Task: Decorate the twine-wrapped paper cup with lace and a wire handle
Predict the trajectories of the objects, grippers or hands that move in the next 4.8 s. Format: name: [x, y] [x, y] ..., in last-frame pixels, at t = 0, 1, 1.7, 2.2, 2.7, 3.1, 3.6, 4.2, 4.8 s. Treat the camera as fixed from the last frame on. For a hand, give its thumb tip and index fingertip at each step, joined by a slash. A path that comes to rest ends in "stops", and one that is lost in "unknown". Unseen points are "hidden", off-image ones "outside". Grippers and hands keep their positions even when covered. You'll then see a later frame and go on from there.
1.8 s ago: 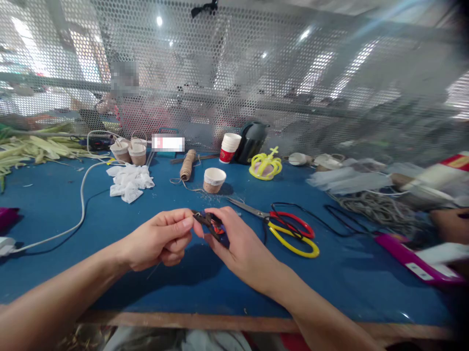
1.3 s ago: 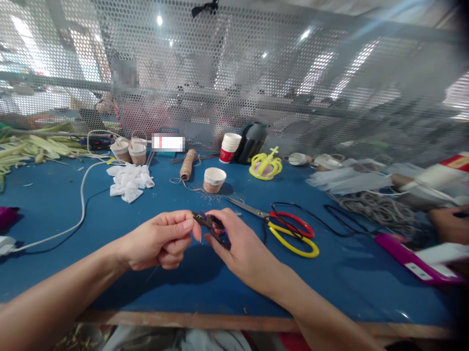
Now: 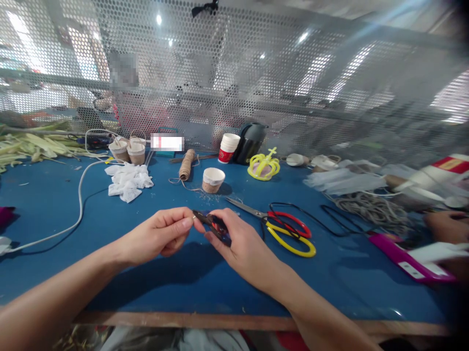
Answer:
thin silver wire: [191, 218] [191, 216] [189, 217] [189, 217] [163, 247] [182, 229] [181, 226] [189, 217] [164, 248]
left hand: [192, 218]/[199, 233] [191, 217]/[191, 237] [191, 218]/[195, 233] [193, 219]/[193, 236] [188, 214]/[200, 229] [194, 217]/[191, 229] [192, 216]/[192, 226] [192, 214]/[186, 224] [187, 218]/[191, 226]
right hand: [207, 232]/[206, 221] [204, 235]/[204, 220] [203, 234]/[207, 218] [204, 234]/[206, 223] [206, 227]/[205, 225] [200, 237]/[207, 216] [200, 240]/[204, 217] [200, 236]/[204, 219] [201, 232]/[202, 223]

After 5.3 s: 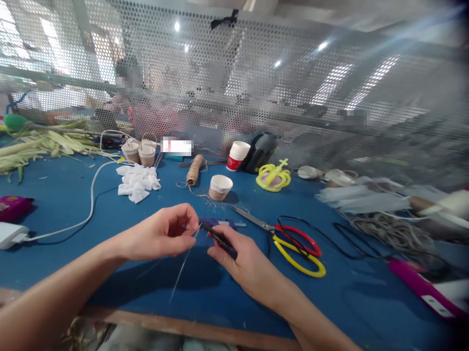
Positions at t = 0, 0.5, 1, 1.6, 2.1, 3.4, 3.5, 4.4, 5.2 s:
small black pliers: [218, 239] [221, 227] [221, 228] [223, 230] [221, 234] [215, 233] stops
thin silver wire: [187, 253] [171, 250] [163, 226] [163, 227] [163, 226] [174, 255] [176, 254] [168, 249] [193, 247]
left hand: [199, 239]/[192, 233] [196, 224]/[202, 217] [196, 218]/[196, 226] [196, 223]/[195, 231] [200, 222]/[197, 233] [195, 226]/[193, 226] [195, 225]/[193, 228] [195, 226]/[196, 227] [203, 237]/[191, 244]
right hand: [206, 244]/[205, 236] [208, 230]/[209, 230] [211, 236]/[213, 229] [211, 240]/[210, 229] [209, 239]/[210, 234] [209, 237]/[208, 241] [209, 237]/[207, 239] [209, 237]/[206, 234] [207, 242]/[208, 227]

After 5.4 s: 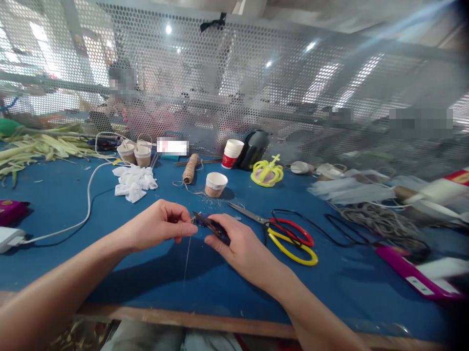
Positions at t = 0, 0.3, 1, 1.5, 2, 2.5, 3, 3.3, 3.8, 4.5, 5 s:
small black pliers: [212, 226] [211, 227] [210, 230] [225, 214] [218, 219] [216, 224] [218, 221] [224, 214] [215, 223] [213, 223] [212, 221]
thin silver wire: [190, 241] [186, 244] [185, 248] [196, 227] [180, 208] [176, 210] [177, 208] [195, 204] [179, 210] [173, 238] [175, 210]
left hand: [199, 229]/[187, 237] [197, 227]/[186, 234] [197, 232]/[185, 240] [189, 228]/[196, 227] [201, 206]/[201, 215] [198, 210]/[192, 219] [197, 208]/[199, 227] [184, 213]/[196, 208] [198, 212]/[192, 217] [191, 218]/[197, 216] [194, 212]/[188, 217]
right hand: [203, 236]/[204, 222] [203, 240]/[202, 222] [203, 241]/[201, 229] [217, 216]/[216, 215] [210, 224]/[211, 216] [207, 228]/[208, 222] [209, 224]/[209, 220] [215, 216]/[214, 222] [208, 226]/[209, 221] [205, 230]/[202, 231] [205, 227]/[205, 218]

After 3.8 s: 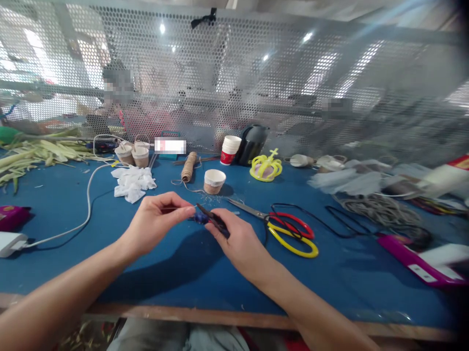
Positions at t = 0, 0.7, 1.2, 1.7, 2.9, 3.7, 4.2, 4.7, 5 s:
thin silver wire: [177, 208] [171, 236] [173, 208] [168, 222] [170, 228] [174, 225] [178, 212] [177, 230] [177, 215]
right hand: [206, 223]/[207, 218] [203, 227]/[201, 228] [203, 224]/[203, 215] [197, 228]/[198, 222] [199, 227]/[197, 227] [200, 226]/[200, 226] [203, 226]/[201, 218] [201, 227]/[199, 227] [200, 228]/[201, 221]

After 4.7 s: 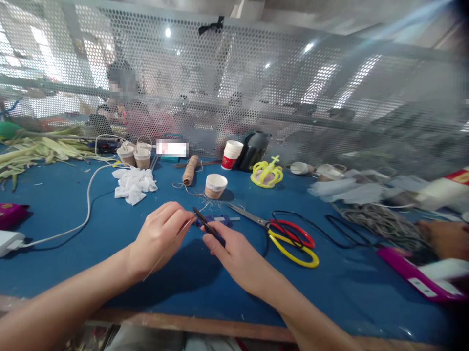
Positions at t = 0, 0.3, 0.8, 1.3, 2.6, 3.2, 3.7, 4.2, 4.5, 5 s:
thin silver wire: [178, 234] [179, 218] [176, 220] [177, 226] [180, 227] [174, 221] [186, 217] [179, 223] [182, 233] [184, 213]
right hand: [203, 232]/[200, 232] [201, 233]/[203, 226] [202, 231]/[197, 226] [201, 230]/[201, 229] [201, 233]/[201, 229] [201, 233]/[196, 226] [203, 231]/[204, 224] [202, 231]/[196, 230] [201, 231]/[200, 236] [203, 234]/[201, 221]

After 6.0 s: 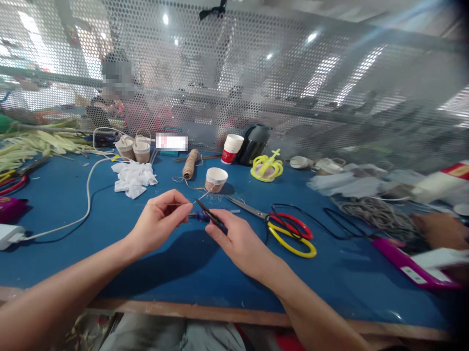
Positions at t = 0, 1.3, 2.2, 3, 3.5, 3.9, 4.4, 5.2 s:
thin silver wire: [183, 204] [194, 222] [190, 210] [195, 208] [189, 208] [185, 208] [192, 207] [186, 207]
left hand: [191, 205]/[187, 214] [193, 214]/[194, 222] [190, 212]/[191, 216] [187, 211]/[195, 205] [195, 206]/[192, 218] [191, 209]/[194, 210] [194, 202]/[194, 214] [193, 207]/[194, 210]

